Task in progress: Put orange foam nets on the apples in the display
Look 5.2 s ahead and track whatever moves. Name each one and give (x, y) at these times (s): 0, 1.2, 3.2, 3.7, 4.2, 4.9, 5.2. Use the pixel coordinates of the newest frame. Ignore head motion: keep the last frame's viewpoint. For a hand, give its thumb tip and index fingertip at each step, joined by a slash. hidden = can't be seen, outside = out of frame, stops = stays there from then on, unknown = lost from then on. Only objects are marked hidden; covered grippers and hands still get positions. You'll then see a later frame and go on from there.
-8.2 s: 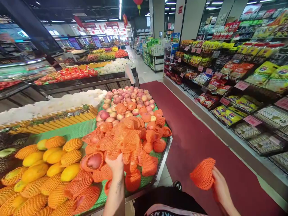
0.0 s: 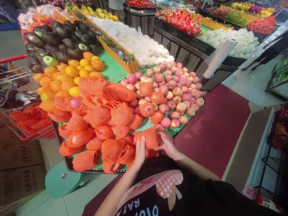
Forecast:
orange foam net: (148, 139) (161, 137) (164, 142) stops
orange foam net: hidden (129, 100) hidden (173, 130) (165, 151) (161, 158) (157, 154)
red apple: hidden hidden hidden (152, 146) (154, 147) (156, 155) (154, 152)
right hand: (158, 135)/(156, 134) (154, 138)/(149, 134) unknown

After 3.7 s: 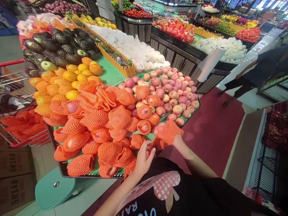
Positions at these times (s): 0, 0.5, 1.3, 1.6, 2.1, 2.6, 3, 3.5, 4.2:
orange foam net: (170, 132) (162, 152) (158, 159) (155, 155) (158, 145) (164, 124) (163, 123) (165, 124) (165, 124)
red apple: (149, 148) (151, 149) (153, 156) (151, 153) (157, 145) (164, 124) stops
orange foam net: hidden hidden hidden hidden hidden hidden hidden (126, 104) (134, 104)
right hand: (160, 133)/(161, 134) (167, 162)/(161, 161) (159, 143)/(160, 142) (154, 142)/(155, 141) (157, 147)/(155, 142) (166, 127)/(163, 118) (165, 131)/(161, 117) (151, 137)/(150, 130) (157, 136)/(154, 130)

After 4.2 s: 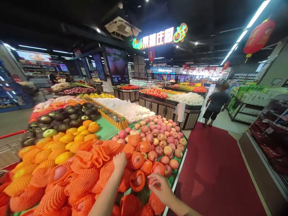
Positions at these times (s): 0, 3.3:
orange foam net: (126, 153) (164, 171)
left hand: (123, 155)/(123, 155) (154, 206)/(155, 211)
right hand: (150, 185)/(147, 179) (153, 170)/(153, 168)

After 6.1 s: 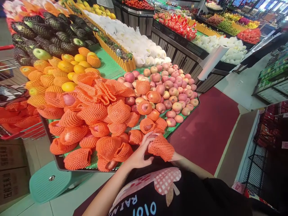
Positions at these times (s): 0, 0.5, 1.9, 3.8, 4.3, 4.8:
orange foam net: (161, 147) (143, 146) (147, 140) (134, 130) stops
red apple: (152, 142) (140, 142) (147, 140) (134, 130) stops
orange foam net: hidden hidden hidden hidden (117, 83) (177, 110)
left hand: (155, 156)/(157, 140) (136, 140)/(137, 133) (137, 145)/(136, 144) unknown
right hand: (146, 146)/(145, 134) (162, 141)/(159, 146) (148, 140)/(149, 131) unknown

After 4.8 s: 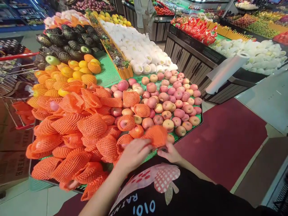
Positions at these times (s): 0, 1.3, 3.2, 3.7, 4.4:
orange foam net: (156, 136) (173, 164) (167, 156) (164, 154) (155, 151)
red-yellow apple: hidden hidden (162, 150) (163, 154) (152, 155)
left hand: (146, 145)/(147, 145) (169, 171)/(167, 173) (159, 156)/(156, 157) (162, 165)/(160, 146) (149, 153)/(151, 147)
right hand: (155, 150)/(155, 146) (172, 159)/(165, 157) unknown

